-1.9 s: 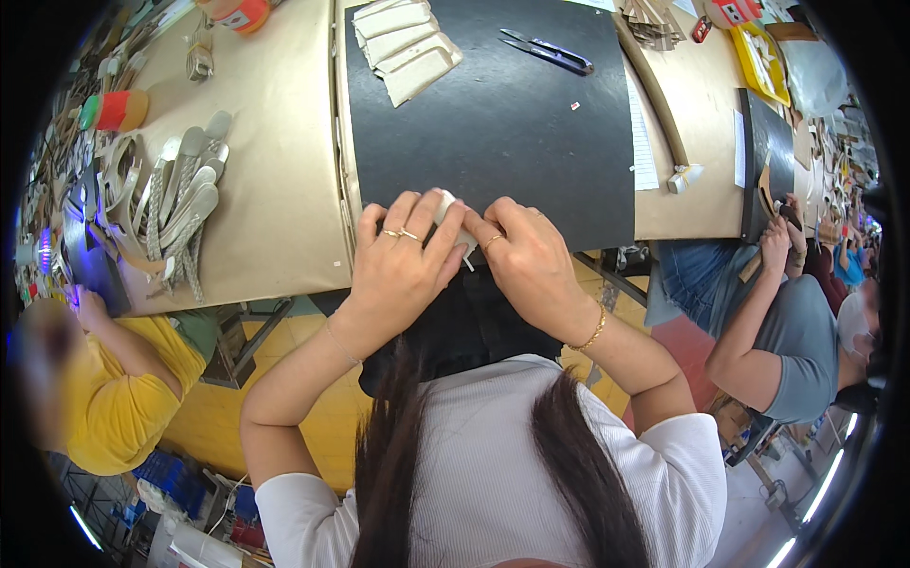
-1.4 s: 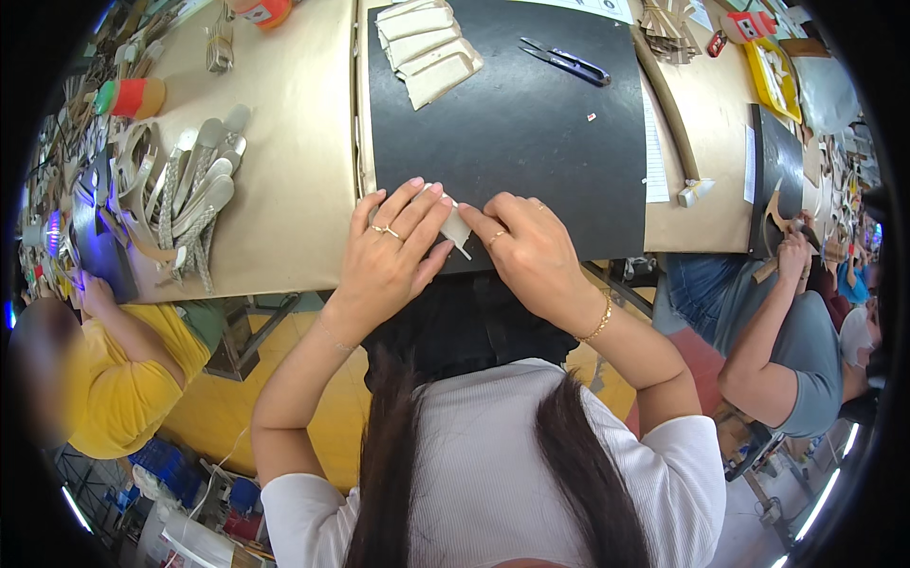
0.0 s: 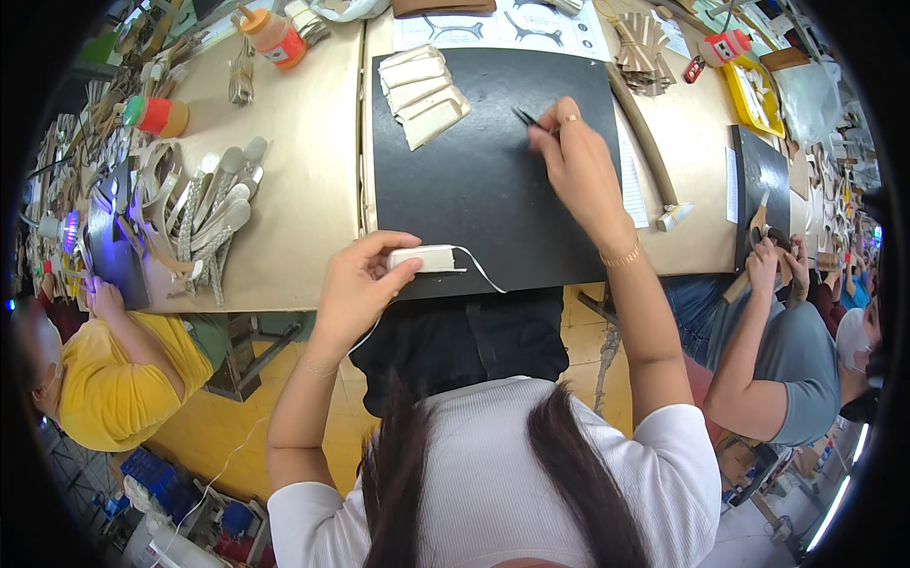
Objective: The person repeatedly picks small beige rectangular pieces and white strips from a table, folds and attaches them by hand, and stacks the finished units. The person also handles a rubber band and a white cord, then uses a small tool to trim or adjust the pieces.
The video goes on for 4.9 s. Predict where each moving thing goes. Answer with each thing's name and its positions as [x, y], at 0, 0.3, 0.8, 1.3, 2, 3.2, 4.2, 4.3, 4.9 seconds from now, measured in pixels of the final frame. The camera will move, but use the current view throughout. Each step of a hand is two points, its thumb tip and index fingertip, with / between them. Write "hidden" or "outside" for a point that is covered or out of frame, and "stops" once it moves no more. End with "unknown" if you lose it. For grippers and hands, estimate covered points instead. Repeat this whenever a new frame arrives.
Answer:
beige rectangular piece: [422, 258] [404, 271] [411, 273] [397, 281] [402, 290] [300, 176] stops
beige rectangular piece: [435, 121] [435, 121] [435, 121] [435, 121] [435, 121] [436, 123] [439, 212] [435, 214] [428, 215]
dark blue thread snips: [537, 126] [496, 259] [504, 265] [486, 287] [473, 283] [652, 223] [471, 177] [462, 176] [453, 175]
long white cord: [476, 266] [458, 272] [460, 275] [452, 277] [442, 275] [523, 258] [499, 251] [500, 250] [515, 291]
left hand: [414, 262]/[413, 247] [397, 273]/[397, 247] [411, 266]/[405, 246] [405, 271]/[383, 244] [414, 282]/[393, 255] [428, 141]/[416, 119] [450, 262]/[440, 225] stops
right hand: [531, 134]/[540, 117] [475, 276]/[480, 247] [472, 282]/[484, 247] [472, 306]/[483, 273] [457, 284]/[470, 272] [667, 176]/[664, 163] [444, 199]/[445, 179] [437, 201]/[438, 182] [433, 198]/[437, 178]

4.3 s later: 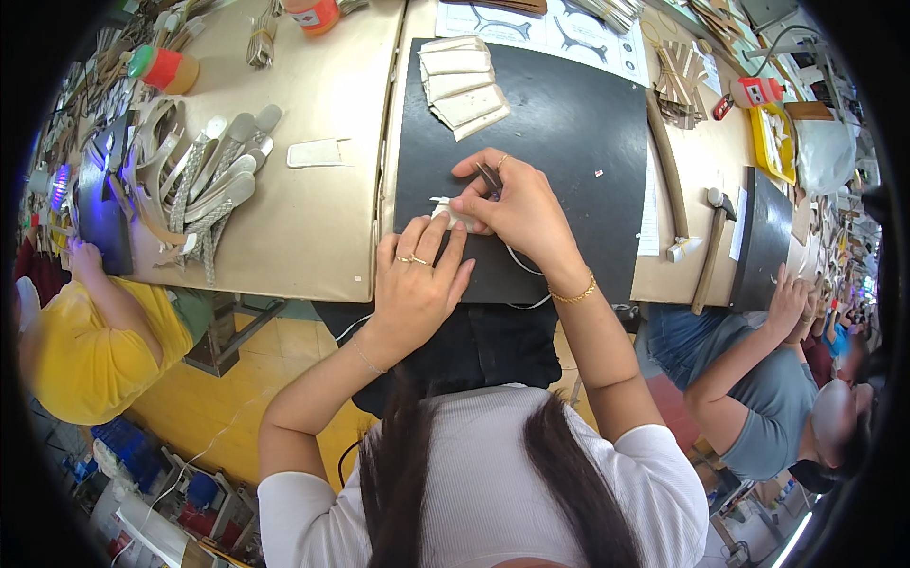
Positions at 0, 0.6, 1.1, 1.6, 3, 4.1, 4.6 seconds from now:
beige rectangular piece: [459, 216] [449, 216] [467, 216] [469, 216] [502, 225] [493, 234] [495, 231]
dark blue thread snips: [491, 180] [482, 177] [529, 197] [519, 201] hidden [520, 226] [525, 189]
long white cord: [518, 261] [527, 304] [542, 262] [539, 303] hidden [514, 284] [514, 269]
left hand: [464, 265]/[458, 227] [458, 265]/[453, 226] [455, 260]/[454, 227] [456, 255]/[464, 219] [463, 244]/[480, 223] [461, 241]/[467, 219] [459, 236]/[471, 214]
right hand: [460, 202]/[463, 181] [457, 197]/[462, 177] [498, 207]/[511, 215] [495, 205]/[508, 210] [512, 258]/[507, 220] [496, 232]/[502, 210] [501, 193]/[514, 194]

